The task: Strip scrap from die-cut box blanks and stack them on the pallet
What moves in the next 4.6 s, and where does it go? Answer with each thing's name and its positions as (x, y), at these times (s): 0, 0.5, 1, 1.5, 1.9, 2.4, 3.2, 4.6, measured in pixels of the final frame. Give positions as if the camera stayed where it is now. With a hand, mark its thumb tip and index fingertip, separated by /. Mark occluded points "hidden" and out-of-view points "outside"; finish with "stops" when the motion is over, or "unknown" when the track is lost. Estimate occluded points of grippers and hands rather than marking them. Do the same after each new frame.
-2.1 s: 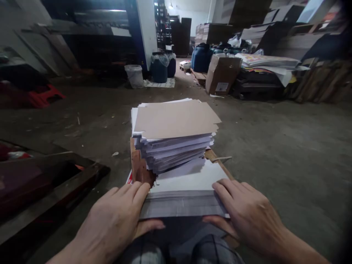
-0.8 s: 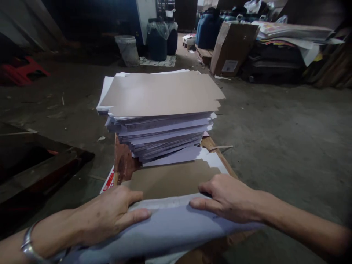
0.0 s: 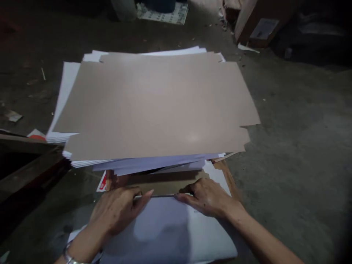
bundle of die-cut box blanks: (164, 216) (168, 208) (161, 244) (158, 239) (159, 247) (165, 257) (168, 253) outside
left hand: (151, 192)/(144, 195) (152, 184)/(149, 192) (148, 216)/(142, 223) (141, 222)/(138, 229) (145, 253)/(141, 256) outside outside outside
right hand: (177, 194)/(189, 200) (178, 188)/(194, 197) (183, 227)/(203, 224) (179, 226)/(196, 218) (186, 259)/(202, 245) outside outside outside

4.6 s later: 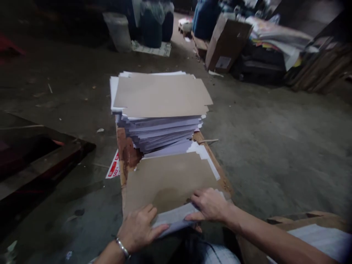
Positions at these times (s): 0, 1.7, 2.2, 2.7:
bundle of die-cut box blanks: (172, 192) (147, 176) (153, 183) (156, 189)
right hand: (186, 221)/(197, 205) (220, 184)/(216, 171) (182, 198)/(186, 170) (186, 194)/(184, 183)

